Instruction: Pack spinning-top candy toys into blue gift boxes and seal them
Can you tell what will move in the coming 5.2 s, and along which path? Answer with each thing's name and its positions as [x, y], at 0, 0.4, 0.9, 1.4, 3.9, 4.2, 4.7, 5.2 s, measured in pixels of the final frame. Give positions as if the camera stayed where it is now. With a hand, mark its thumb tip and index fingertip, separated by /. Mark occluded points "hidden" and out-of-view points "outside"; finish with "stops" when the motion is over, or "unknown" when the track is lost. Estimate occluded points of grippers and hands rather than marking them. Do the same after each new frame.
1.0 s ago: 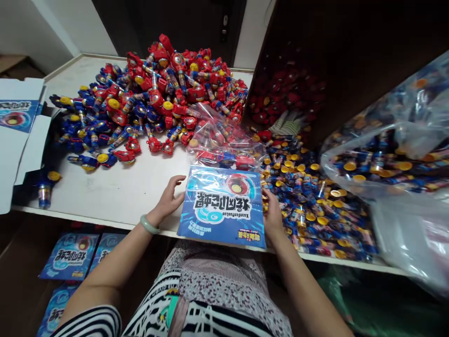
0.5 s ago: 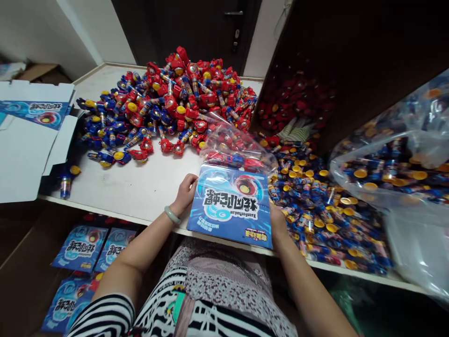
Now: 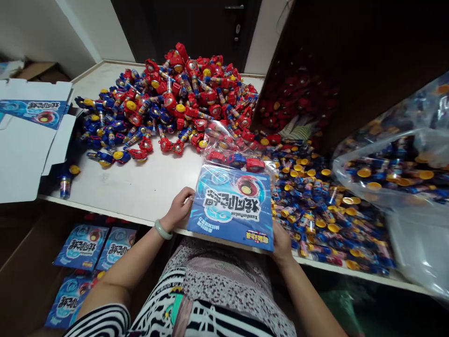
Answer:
clear plastic wrapping bag: [234, 178] [230, 189] [227, 212] [225, 215] [221, 244] [224, 242] [227, 226] [210, 220]
left hand: [193, 197]/[194, 199] [183, 213]/[185, 216] [177, 232]/[174, 238] [184, 231]/[183, 235] [159, 236]/[166, 241] [162, 252]/[170, 252] [158, 238]/[159, 241] [157, 242]/[157, 246]
right hand: [263, 228]/[257, 224] [263, 237]/[257, 234] [266, 259]/[259, 256] [260, 250]/[256, 256] [162, 256]/[162, 255] [164, 241]/[170, 244] unknown

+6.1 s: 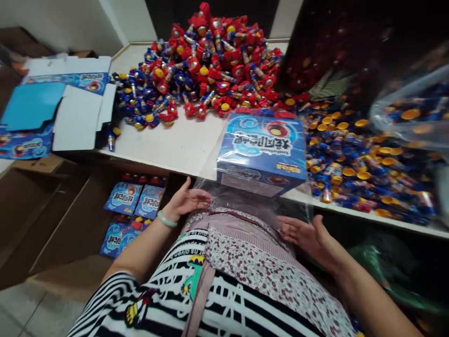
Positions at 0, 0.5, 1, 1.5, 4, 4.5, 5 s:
filled blue gift box: [262, 150] [262, 150] [262, 150] [262, 150] [262, 150] [227, 148] [69, 178]
clear plastic wrapping bag: [258, 170] [262, 164] [253, 168] [260, 165] [261, 154] [228, 153] [116, 165]
left hand: [190, 177]/[204, 194] [194, 187]/[197, 182] [192, 188]/[197, 182] [196, 185]/[200, 173] [218, 163]/[220, 166] [230, 125]/[236, 124] [22, 191]/[21, 180]
right hand: [318, 213]/[283, 218] [305, 209]/[293, 201] [303, 213]/[293, 210] [292, 225]/[287, 204] [283, 178]/[276, 181] unknown

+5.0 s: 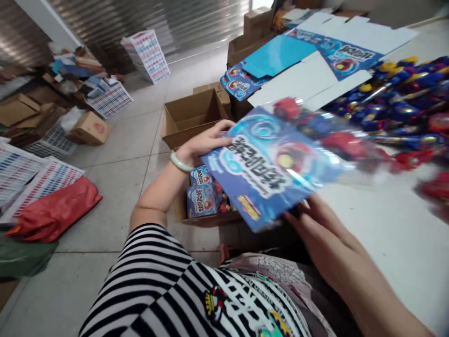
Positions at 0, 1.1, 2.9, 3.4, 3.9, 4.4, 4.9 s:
filled blue gift box: [270, 167] [200, 171] [205, 188] stops
clear plastic wrapping bag: [277, 164] [200, 173] [205, 188] stops
left hand: [237, 142]/[240, 130] [210, 169]/[210, 165] unknown

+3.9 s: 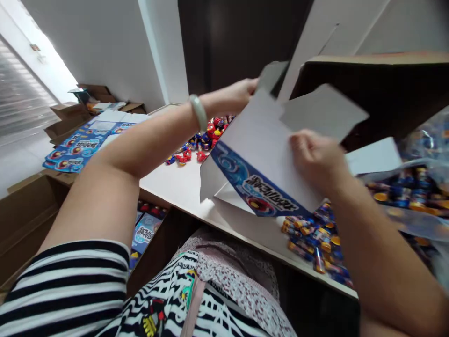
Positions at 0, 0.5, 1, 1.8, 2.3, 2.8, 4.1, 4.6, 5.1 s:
blue and white folding gift box: [270, 164] [254, 193] [242, 184] [211, 176] [215, 177] [213, 184] [278, 213] [244, 193] [243, 196]
left hand: [261, 100]/[267, 101] [250, 164]/[266, 151] [243, 162]/[253, 153] [207, 156]/[208, 149] [206, 155]/[213, 140] [212, 149]/[219, 139] unknown
right hand: [289, 135]/[286, 147] [288, 217]/[285, 204] [287, 169]/[279, 159] [227, 172]/[237, 162] [264, 142]/[263, 138] [218, 179]/[227, 153] [350, 223]/[321, 210] [270, 217]/[272, 226] [259, 199]/[249, 196]

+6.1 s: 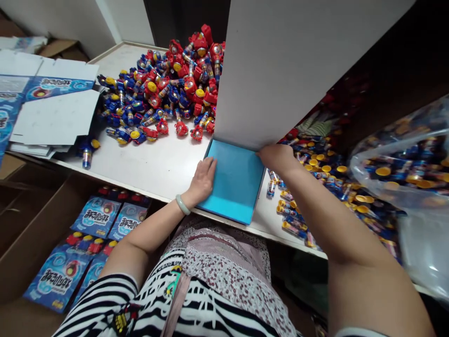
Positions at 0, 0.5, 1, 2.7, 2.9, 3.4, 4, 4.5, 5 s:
blue and white folding gift box: [235, 173] [229, 179] [239, 179] hidden [232, 182] stops
bunch of blue and red candy toys: hidden hidden [125, 97] [141, 99] [149, 111] [160, 148] [152, 156] stops
blue spinning-top candy toy: hidden hidden hidden hidden hidden hidden [180, 130] [234, 153] [232, 142]
left hand: [209, 174]/[216, 161] [214, 178]/[218, 169] [230, 199]/[233, 183] [139, 90]/[131, 88] [148, 105]/[144, 100] [160, 125]/[157, 115] [168, 117]/[192, 125] [219, 169]/[218, 143] [182, 149]/[183, 146]
right hand: [258, 153]/[262, 156] [246, 167]/[244, 162] [233, 169]/[235, 161] unknown

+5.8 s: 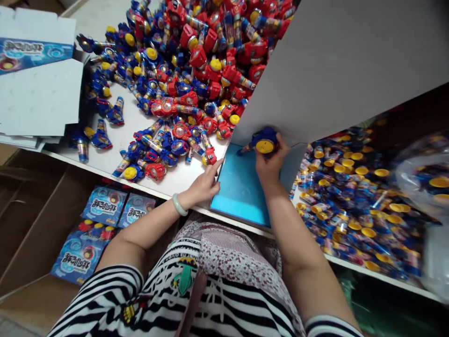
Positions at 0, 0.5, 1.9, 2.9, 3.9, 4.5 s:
blue spinning-top candy toy: [263, 142] [259, 145] [273, 154] hidden [268, 149] [268, 149]
red spinning-top candy toy: hidden hidden hidden [236, 150] [250, 154] [248, 153]
left hand: [219, 183]/[224, 159] [218, 183]/[222, 164] [219, 182]/[222, 164] [240, 145]/[227, 144] [225, 173]/[225, 159] [225, 172]/[225, 160]
right hand: [254, 149]/[275, 134] [251, 153]/[269, 137] [268, 162]/[282, 144] [232, 168]/[237, 138] [246, 162]/[257, 147] [246, 161]/[255, 144]

